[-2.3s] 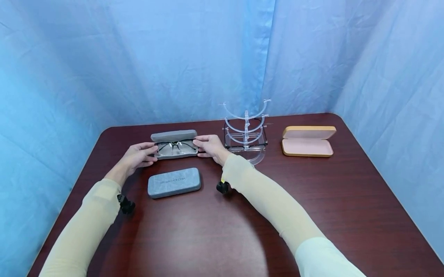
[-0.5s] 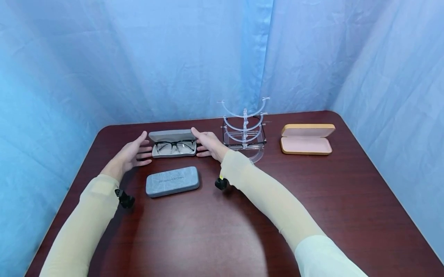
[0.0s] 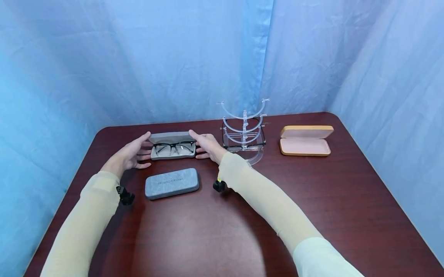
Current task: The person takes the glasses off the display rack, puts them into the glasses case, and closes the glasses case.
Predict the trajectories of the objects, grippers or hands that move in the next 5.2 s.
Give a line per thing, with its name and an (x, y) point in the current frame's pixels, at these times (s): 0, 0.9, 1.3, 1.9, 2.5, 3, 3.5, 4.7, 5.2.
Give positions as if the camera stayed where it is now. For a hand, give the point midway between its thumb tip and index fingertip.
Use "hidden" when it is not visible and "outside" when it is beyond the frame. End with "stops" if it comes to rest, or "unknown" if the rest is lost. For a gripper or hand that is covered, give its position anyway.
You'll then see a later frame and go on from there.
left hand: (156, 137) (155, 137) (154, 138) (155, 146) (155, 152) (157, 151) stops
right hand: (198, 134) (196, 135) (195, 137) (196, 141) (198, 142) (196, 141) (196, 139) (191, 144) (195, 143)

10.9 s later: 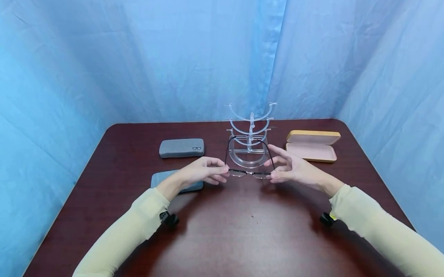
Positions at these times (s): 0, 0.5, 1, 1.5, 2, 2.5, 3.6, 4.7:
thin dark half-rim glasses: (250, 173) (244, 177) (241, 173) (239, 168) (238, 166) (237, 165) (235, 164) (234, 162)
left hand: (232, 170) (226, 174) (223, 172) (221, 167) (219, 156) stops
right hand: (273, 160) (264, 166) (262, 163) (261, 158) (260, 157) (258, 158) (255, 159) (257, 153)

